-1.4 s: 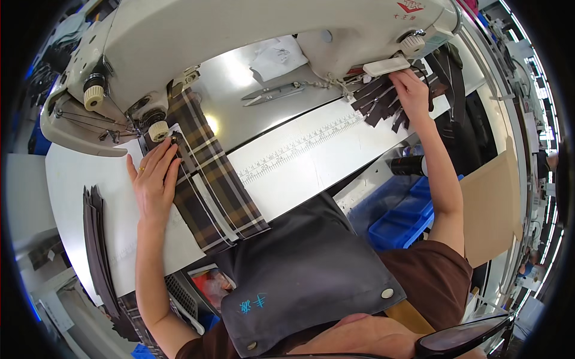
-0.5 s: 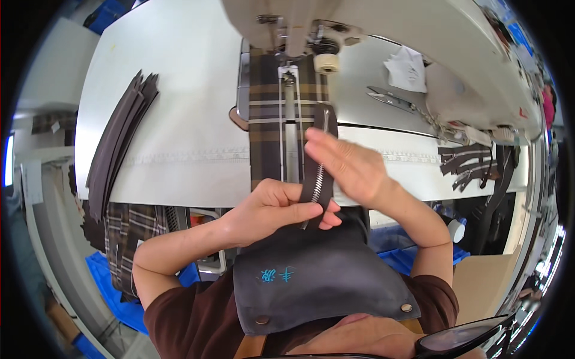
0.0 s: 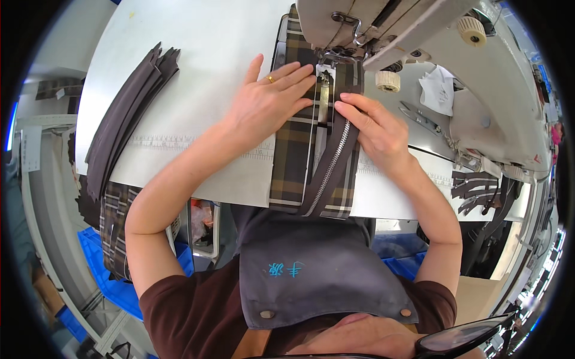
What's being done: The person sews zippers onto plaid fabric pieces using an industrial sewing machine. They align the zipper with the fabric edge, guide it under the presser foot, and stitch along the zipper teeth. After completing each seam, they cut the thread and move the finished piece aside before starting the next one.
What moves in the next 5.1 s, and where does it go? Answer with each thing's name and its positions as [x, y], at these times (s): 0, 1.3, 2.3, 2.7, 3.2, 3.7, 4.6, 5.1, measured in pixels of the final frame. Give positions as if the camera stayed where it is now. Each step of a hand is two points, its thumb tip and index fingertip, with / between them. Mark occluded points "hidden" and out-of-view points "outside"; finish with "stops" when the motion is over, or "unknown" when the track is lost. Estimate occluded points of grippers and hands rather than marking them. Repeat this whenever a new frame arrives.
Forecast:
brown plaid fabric panel: [301, 144] [300, 146] [317, 134] [317, 133] [313, 129] [309, 132] [302, 140] [341, 165]
brown zipper with metal teeth: [334, 157] [322, 148] [329, 142] [329, 143] [325, 143] [326, 144] [321, 149] [319, 151]
dark brown fabric strip: hidden hidden hidden [133, 100] [117, 133] [148, 155] [246, 175] [277, 159]
left hand: [306, 102]/[313, 76] [301, 96]/[316, 84] [137, 80]/[129, 74] [128, 74]/[130, 74] [145, 91]/[140, 81] [169, 130]/[170, 121] [236, 154]/[263, 135] [290, 100]/[319, 85]
right hand: [356, 121]/[341, 102] [338, 101]/[334, 92] [342, 101]/[338, 87] [340, 101]/[337, 87] [338, 99]/[334, 85] [336, 98]/[335, 85] [333, 106]/[333, 91] [330, 109]/[330, 90]

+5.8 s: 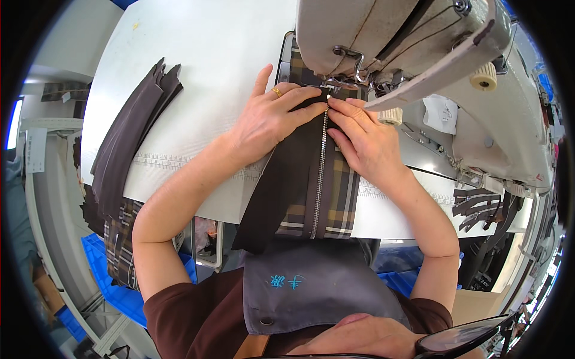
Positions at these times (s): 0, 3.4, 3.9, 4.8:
brown plaid fabric panel: [340, 184] [346, 177] stops
left hand: [296, 117]/[320, 105] [276, 115]/[326, 101] [279, 120]/[328, 103] [297, 122]/[328, 108]
right hand: [332, 133]/[332, 114] [368, 118]/[351, 95] [364, 105]/[366, 101] [350, 118]/[339, 98]

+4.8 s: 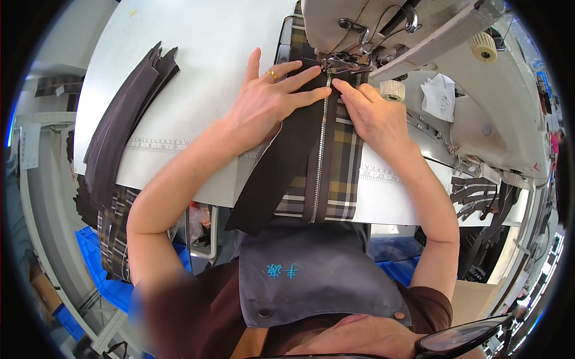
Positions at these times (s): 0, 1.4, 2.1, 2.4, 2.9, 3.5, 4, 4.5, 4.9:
brown plaid fabric panel: [343, 157] [347, 162] [344, 167] [353, 163] [351, 168] [351, 169] [346, 178] [344, 177] [345, 170]
brown zipper with metal teeth: [321, 151] [323, 147] [321, 157] [337, 161] [333, 158] [333, 159] [327, 165] [320, 163] [320, 162]
dark brown fabric strip: [280, 157] [295, 151] [293, 160] [292, 159] [296, 159] stops
left hand: [294, 105]/[325, 91] [274, 200]/[295, 188] [284, 200]/[296, 187] [280, 199]/[294, 185] [283, 204]/[297, 194] [285, 205]/[297, 195] [274, 206]/[299, 194] [278, 205]/[301, 195] [272, 206]/[299, 196]
right hand: [348, 102]/[336, 81] [324, 216]/[312, 205] [327, 227]/[310, 215] [342, 230]/[328, 210] [315, 225]/[308, 210] [317, 224]/[308, 211] [328, 233]/[319, 225] [316, 234]/[308, 225] [327, 223]/[319, 208]

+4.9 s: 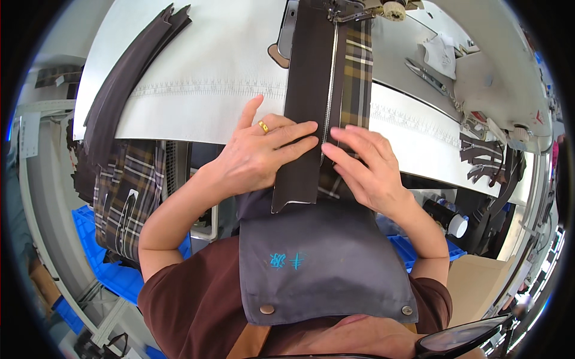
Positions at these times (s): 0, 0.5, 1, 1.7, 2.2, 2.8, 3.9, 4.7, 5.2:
brown plaid fabric panel: [356, 112] [355, 111] [355, 99] [357, 73] [327, 104] [324, 82] [325, 70] [315, 55] [324, 50]
brown zipper with metal teeth: [330, 103] [330, 96] [330, 93] [331, 63] [333, 40] [333, 35] [335, 31] stops
dark brown fabric strip: [306, 103] [306, 99] [307, 92] [307, 66] [313, 29] [311, 14] [310, 4] stops
left hand: [279, 153]/[309, 140] [313, 63]/[323, 44] [315, 58]/[325, 38] [318, 69]/[327, 39] [317, 62]/[326, 40] [312, 48]/[327, 38] [313, 36]/[328, 30] [321, 26]/[322, 23] [320, 26]/[321, 24]
right hand: [339, 171]/[331, 150] [331, 170]/[320, 149] [332, 164]/[321, 141] [335, 135]/[325, 105] [339, 88]/[331, 62] [350, 68]/[338, 50] [347, 35]/[346, 30] [329, 96]/[329, 74] [333, 83]/[332, 71]

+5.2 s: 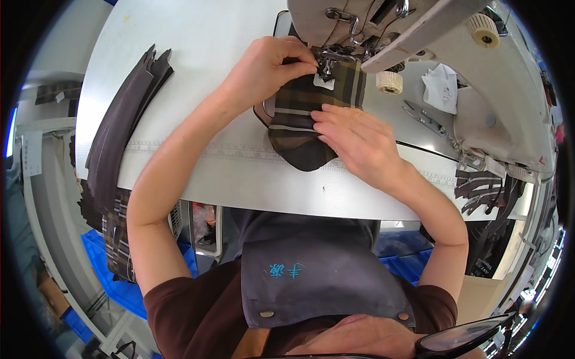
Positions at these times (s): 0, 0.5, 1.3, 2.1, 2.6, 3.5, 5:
brown plaid fabric panel: [314, 99] [319, 101] [313, 109] [319, 102] [317, 105] [323, 107] [116, 44]
dark brown fabric strip: [300, 45] [299, 46] [297, 40] [296, 37] [296, 38] hidden [175, 68]
left hand: [310, 69]/[312, 65] [304, 84]/[313, 78] [299, 74]/[315, 67] [292, 73]/[313, 66] [290, 71]/[310, 65] [297, 72]/[317, 68] [106, 67]/[122, 52]
right hand: [324, 137]/[323, 126] [324, 142]/[317, 130] [343, 92]/[330, 74] [518, 172]/[530, 159] [545, 184]/[542, 169] [539, 185]/[537, 177] [325, 128]/[330, 87]

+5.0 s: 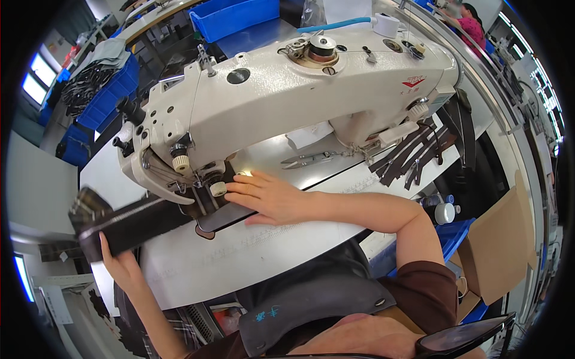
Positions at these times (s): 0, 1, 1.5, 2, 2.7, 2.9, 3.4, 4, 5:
brown plaid fabric panel: [99, 220] [231, 233] [237, 239] [231, 242] [230, 235] stops
brown zipper with metal teeth: hidden [254, 236] [259, 246] [251, 244] [249, 233] [250, 233] [252, 231] [250, 231] [248, 234]
dark brown fabric strip: [144, 224] [269, 234] [273, 241] [264, 239] [262, 228] [263, 228] [264, 226] [262, 226] [261, 231]
left hand: [100, 237]/[105, 224] [285, 275]/[269, 243] [245, 248]/[239, 232] [221, 201]/[213, 183] [226, 203]/[218, 189] [225, 206]/[218, 192] [226, 206]/[221, 193] [213, 194]/[200, 189] [202, 190]/[206, 170]
right hand: [246, 219]/[230, 193] [251, 217]/[237, 215] [260, 222]/[252, 219] [248, 210]/[237, 208] [246, 198]/[234, 194] [247, 198]/[233, 194] [249, 198]/[235, 193] [243, 197]/[234, 193] [238, 196]/[232, 192]

